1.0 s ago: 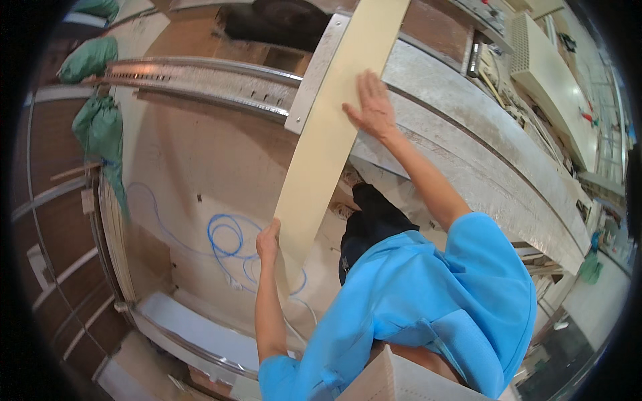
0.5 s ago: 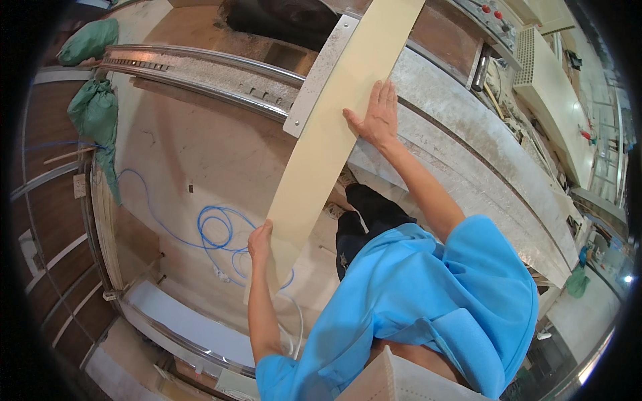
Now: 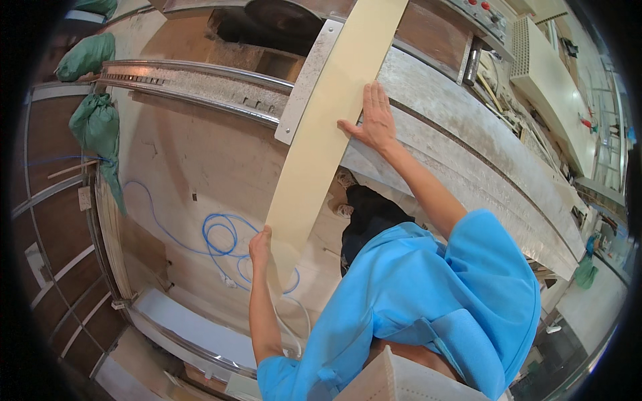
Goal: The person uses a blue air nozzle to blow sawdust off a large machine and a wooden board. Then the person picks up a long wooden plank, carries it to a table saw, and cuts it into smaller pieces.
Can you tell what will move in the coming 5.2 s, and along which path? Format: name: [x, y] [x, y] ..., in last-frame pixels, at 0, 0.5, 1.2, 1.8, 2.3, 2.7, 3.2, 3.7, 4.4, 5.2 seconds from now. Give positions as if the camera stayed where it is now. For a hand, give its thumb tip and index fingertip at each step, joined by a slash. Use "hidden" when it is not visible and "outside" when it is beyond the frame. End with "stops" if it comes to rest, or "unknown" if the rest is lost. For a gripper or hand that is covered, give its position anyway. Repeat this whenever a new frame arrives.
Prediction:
long cream wooden plank: [320, 140] [317, 145] [322, 139] [318, 135] [313, 138] [311, 136] [311, 143] [313, 149] [323, 144] [388, 158]
metal sliding saw table: [451, 145] [451, 145] [451, 145] [451, 146] [460, 155] [477, 170] [500, 197] [522, 232] stops
left hand: [267, 226]/[268, 242] [266, 224]/[269, 240] [265, 227]/[267, 243] [265, 223]/[265, 241] [260, 222]/[263, 237] [258, 223]/[265, 232] [259, 226]/[265, 234] [263, 232]/[267, 235] [275, 236]/[276, 246] [328, 215]/[327, 217]
right hand: [342, 122]/[371, 85] [342, 121]/[370, 84] [349, 136]/[371, 87] [348, 131]/[370, 82] [345, 129]/[366, 80] [343, 129]/[365, 80] [343, 132]/[368, 82] [358, 132]/[378, 88] [366, 134]/[384, 95] [414, 157]/[423, 130]

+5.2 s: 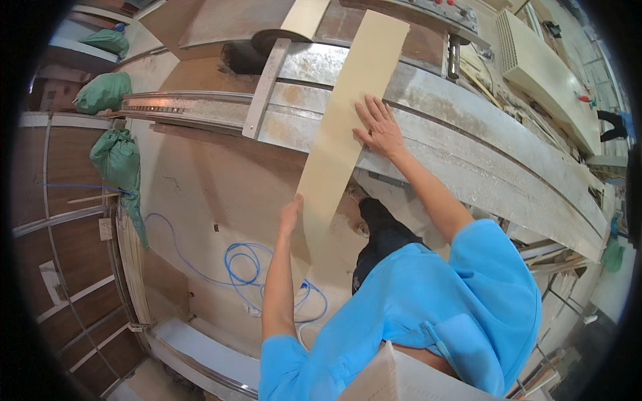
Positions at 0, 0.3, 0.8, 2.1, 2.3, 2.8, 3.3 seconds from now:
long cream wooden plank: [339, 138] [338, 142] [333, 139] [304, 136] [301, 134] [288, 133] [287, 134]
metal sliding saw table: [426, 135] [426, 135] [426, 135] [405, 109] [405, 110] [397, 104] [395, 107]
left hand: [298, 199]/[302, 204] [292, 231]/[292, 232] [286, 239]/[285, 246] [266, 218]/[269, 230] [262, 214]/[266, 225] [254, 202]/[259, 215] [252, 202]/[258, 215]
right hand: [356, 129]/[359, 104] [358, 130]/[361, 103] [362, 131]/[366, 104] [367, 136]/[370, 111] stops

